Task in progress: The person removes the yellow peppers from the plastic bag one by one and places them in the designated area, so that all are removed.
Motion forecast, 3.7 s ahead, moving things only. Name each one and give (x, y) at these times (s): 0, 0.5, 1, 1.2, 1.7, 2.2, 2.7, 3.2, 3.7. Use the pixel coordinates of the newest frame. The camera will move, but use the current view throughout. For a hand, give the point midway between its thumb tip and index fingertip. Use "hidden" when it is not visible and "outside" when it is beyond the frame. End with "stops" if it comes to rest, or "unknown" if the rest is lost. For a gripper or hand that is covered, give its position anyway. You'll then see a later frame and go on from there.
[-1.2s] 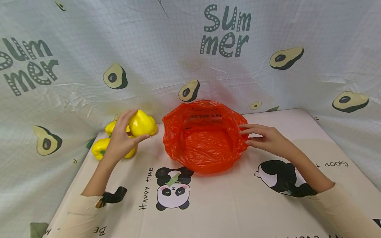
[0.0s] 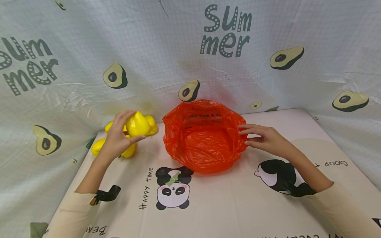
yellow bell pepper: (138, 126) (140, 136) (142, 140) (142, 140) (142, 139) (144, 139) (145, 141) stops
left hand: (138, 125) (141, 136) (143, 140) (143, 140) (143, 138) (144, 139) stops

